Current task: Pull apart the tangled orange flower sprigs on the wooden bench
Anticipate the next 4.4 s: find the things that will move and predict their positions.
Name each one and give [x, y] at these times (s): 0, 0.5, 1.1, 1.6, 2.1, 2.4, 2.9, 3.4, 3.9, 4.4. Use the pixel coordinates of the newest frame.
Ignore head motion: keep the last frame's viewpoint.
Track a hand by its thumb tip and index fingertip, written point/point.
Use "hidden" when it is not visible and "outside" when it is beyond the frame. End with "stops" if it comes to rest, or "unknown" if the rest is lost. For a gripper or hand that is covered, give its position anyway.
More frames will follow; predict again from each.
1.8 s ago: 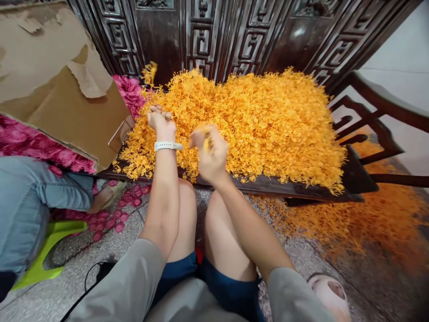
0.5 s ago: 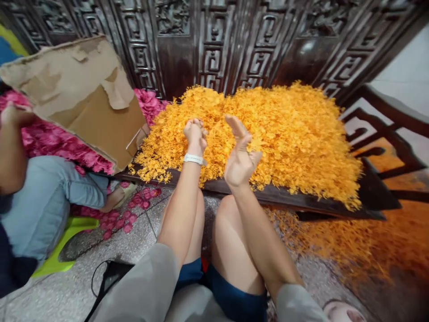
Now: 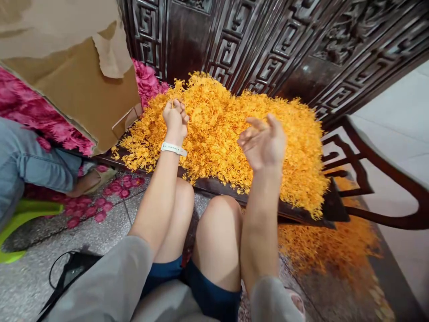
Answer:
orange flower sprig: [178, 106] [219, 123] [222, 132] [225, 128] [194, 111] [199, 112] [227, 140] [233, 140] [232, 133] [214, 126]
left hand: [180, 95]/[179, 101] [217, 121]/[207, 120] [217, 133]/[212, 130] [222, 130]/[217, 126] [201, 108]/[196, 110] [205, 104]/[200, 107] [240, 137]/[231, 137] [230, 131]/[226, 130] [236, 128]/[236, 129] [218, 122]/[214, 121]
right hand: [275, 107]/[248, 128] [229, 133]/[228, 125] [236, 130]/[218, 131] [243, 131]/[223, 127] [255, 140]/[234, 145] [233, 143]/[248, 136] [221, 150]/[216, 159] [260, 138]/[238, 130] [290, 144]/[269, 126] [265, 133]/[281, 115]

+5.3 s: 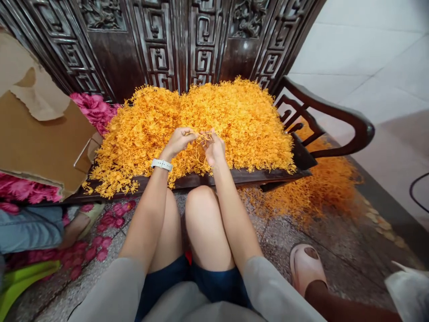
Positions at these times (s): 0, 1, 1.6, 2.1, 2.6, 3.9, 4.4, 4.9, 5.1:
orange flower sprig: [200, 138] [193, 129] [168, 134] [181, 127] [181, 131] [190, 130] [183, 137] [191, 134] [178, 135]
left hand: [200, 136]/[193, 141] [205, 126]/[192, 141] [163, 109]/[176, 121] [187, 121]/[182, 124] [182, 133]/[178, 125] [197, 138]/[193, 137] [186, 121]/[183, 130] [199, 126]/[189, 135] [184, 119]/[177, 134]
right hand: [212, 123]/[207, 133] [202, 89]/[202, 99] [196, 81]/[184, 95] [179, 114]/[180, 125] [184, 107]/[178, 115] [194, 112]/[193, 117] [193, 113]/[187, 129] [195, 107]/[194, 117] [186, 109]/[187, 117]

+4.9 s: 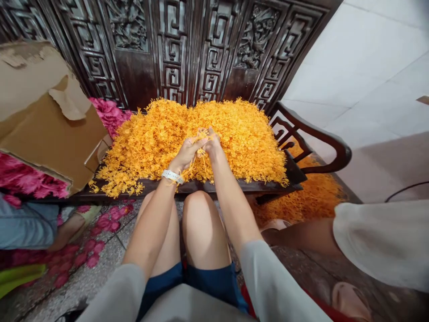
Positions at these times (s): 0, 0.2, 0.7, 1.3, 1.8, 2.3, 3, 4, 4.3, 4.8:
orange flower sprig: [199, 143] [187, 143] [194, 145] [189, 144] [188, 142] [193, 143] [198, 148] [304, 129] hidden hidden
left hand: [208, 137]/[199, 144] [196, 130]/[187, 142] [211, 144]/[201, 151] [192, 131]/[190, 138] [187, 130]/[188, 133] [190, 126]/[193, 133] [195, 136]/[192, 139] [184, 134]/[191, 139] [197, 138]/[201, 144] [202, 151]/[199, 153]
right hand: [204, 120]/[202, 128] [196, 121]/[196, 128] [198, 127]/[198, 130] [188, 137]/[194, 140] [207, 120]/[210, 109] [195, 140]/[198, 146] [206, 139]/[208, 145] [245, 148]/[251, 147] [312, 144]/[309, 136] [180, 174]/[184, 176]

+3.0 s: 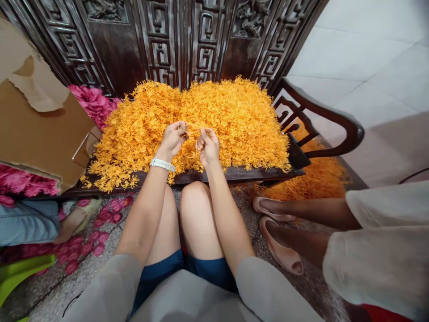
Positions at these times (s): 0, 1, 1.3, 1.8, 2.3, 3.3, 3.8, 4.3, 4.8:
orange flower sprig: [193, 136] [313, 104] hidden hidden hidden hidden hidden hidden hidden
orange flower sprig: hidden hidden hidden hidden hidden hidden [159, 132] [166, 127] [204, 116]
left hand: [189, 123]/[185, 127] [176, 121]/[184, 126] [191, 124]/[196, 131] [198, 139]/[195, 141] [179, 155]/[179, 151] [146, 128]/[149, 125] [155, 133]/[155, 128] [157, 136]/[146, 120] [146, 133]/[137, 120]
right hand: [201, 125]/[203, 132] [245, 131]/[251, 130] [322, 121]/[318, 112] [175, 166]/[179, 167] [168, 191]/[169, 194] [148, 144]/[153, 136] [154, 135]/[157, 140] [170, 129]/[175, 126] [209, 115]/[218, 113]

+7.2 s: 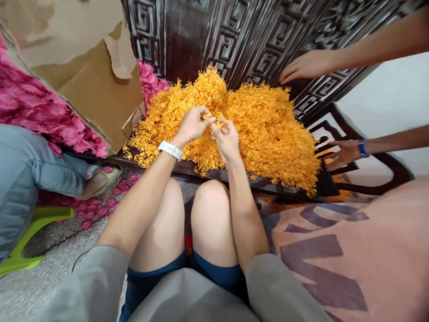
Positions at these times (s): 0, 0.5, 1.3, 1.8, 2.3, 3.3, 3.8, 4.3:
orange flower sprig: [214, 121] [204, 111] [212, 125] [208, 125] [191, 122] [201, 120] [194, 123] [205, 122]
left hand: [216, 119]/[213, 117] [201, 114]/[196, 113] [215, 123]/[213, 128] [210, 121]/[210, 120] unknown
right hand: [214, 120]/[219, 120] [206, 113]/[208, 113] [221, 115]/[211, 117] [210, 117]/[211, 116] [192, 132]/[193, 139] [207, 120]/[209, 123] [193, 149]/[200, 148] [233, 119]/[236, 118]

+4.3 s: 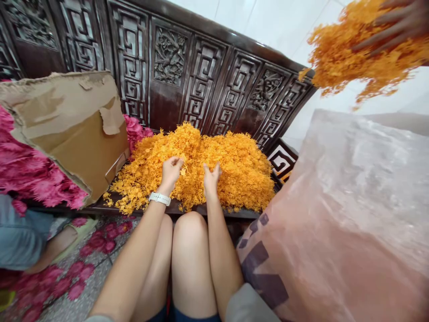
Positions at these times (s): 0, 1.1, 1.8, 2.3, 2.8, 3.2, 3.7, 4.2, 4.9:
orange flower sprig: [182, 164] [186, 167] [190, 162] [180, 172] [165, 169] [180, 165] [194, 169] [162, 164] [184, 163]
left hand: [184, 158]/[184, 161] [191, 160]/[188, 166] [193, 161]/[187, 161] [187, 157]/[182, 162] [171, 148]/[167, 157] [184, 156]/[182, 154] [200, 165]/[192, 173] [166, 148]/[165, 157] [190, 158]/[184, 160]
right hand: [205, 160]/[208, 158] [187, 163]/[187, 168] [202, 157]/[199, 162] [189, 165]/[190, 171] [198, 187]/[191, 188] [192, 160]/[195, 158] [196, 160]/[194, 165] [188, 163]/[187, 158] [187, 160]/[188, 159]

